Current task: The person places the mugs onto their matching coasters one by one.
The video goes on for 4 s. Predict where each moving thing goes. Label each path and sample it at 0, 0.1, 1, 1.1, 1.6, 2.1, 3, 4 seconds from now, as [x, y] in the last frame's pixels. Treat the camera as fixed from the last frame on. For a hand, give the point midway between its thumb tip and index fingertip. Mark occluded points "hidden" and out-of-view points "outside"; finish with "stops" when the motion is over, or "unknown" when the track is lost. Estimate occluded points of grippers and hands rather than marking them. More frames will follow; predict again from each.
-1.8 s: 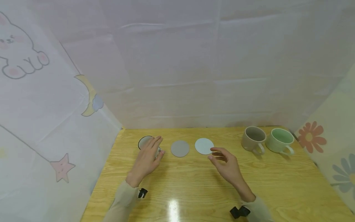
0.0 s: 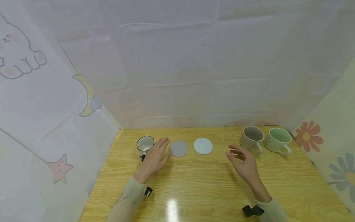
right hand: [231, 151] [233, 151] [244, 151] [245, 151] [248, 151] [254, 151] [259, 150] [267, 146]

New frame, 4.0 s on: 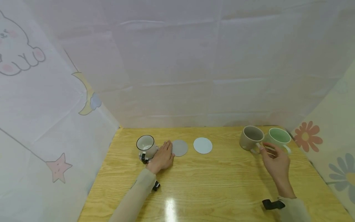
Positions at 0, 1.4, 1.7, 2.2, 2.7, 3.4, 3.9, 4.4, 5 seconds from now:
right hand: [267, 146] [264, 148] [262, 148] [260, 149] [256, 152] [258, 152] stops

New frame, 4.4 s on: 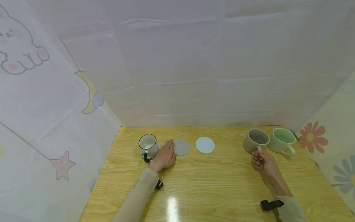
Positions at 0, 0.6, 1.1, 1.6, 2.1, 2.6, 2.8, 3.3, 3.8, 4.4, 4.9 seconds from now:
gray-beige ceramic mug: [257, 141] [257, 141] [256, 141] [255, 140] [252, 138] [249, 137] [248, 137] [243, 136] [239, 136] [235, 135] [231, 135]
right hand: [262, 154] [262, 154] [261, 154] [261, 154] [259, 154] [256, 152] [254, 152] [250, 151] [247, 151] [241, 150] [236, 150]

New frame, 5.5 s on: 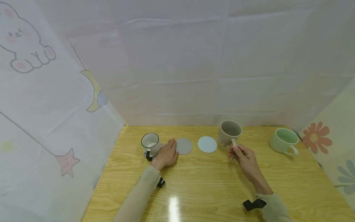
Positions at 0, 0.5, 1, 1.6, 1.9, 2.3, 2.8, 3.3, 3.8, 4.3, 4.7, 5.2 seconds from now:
gray-beige ceramic mug: [230, 134] [227, 133] [226, 133] [223, 132] [220, 132] [218, 132] [216, 132] [213, 132] [210, 132] [206, 133] [204, 134] [202, 134]
right hand: [236, 149] [233, 149] [231, 148] [227, 148] [224, 148] [222, 148] [219, 148] [217, 149] [214, 149] [211, 149] [209, 150] [206, 150]

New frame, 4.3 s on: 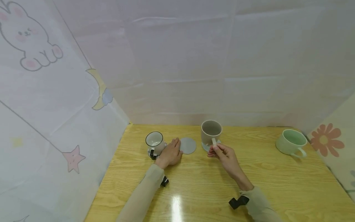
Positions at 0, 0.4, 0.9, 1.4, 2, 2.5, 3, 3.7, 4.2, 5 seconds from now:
gray-beige ceramic mug: [211, 133] [209, 133] [206, 134] [204, 134] [199, 135] [197, 135] [194, 136] [190, 136] [189, 136] [187, 137]
right hand: [216, 149] [213, 150] [211, 151] [208, 151] [204, 151] [201, 151] [198, 151] [195, 150] [193, 150] [190, 150]

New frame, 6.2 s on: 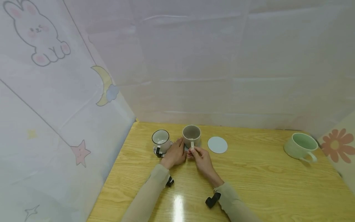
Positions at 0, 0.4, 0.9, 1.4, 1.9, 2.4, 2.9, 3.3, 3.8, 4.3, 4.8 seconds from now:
left hand: [189, 145] [189, 145] [188, 148] [187, 147] [187, 143] [189, 141] [194, 141] [198, 141] [205, 140] [210, 139] [214, 140]
right hand: [193, 151] [193, 151] [195, 152] [204, 153] [221, 154] [233, 155] [249, 157] [256, 157] [264, 158] [273, 159] [280, 158]

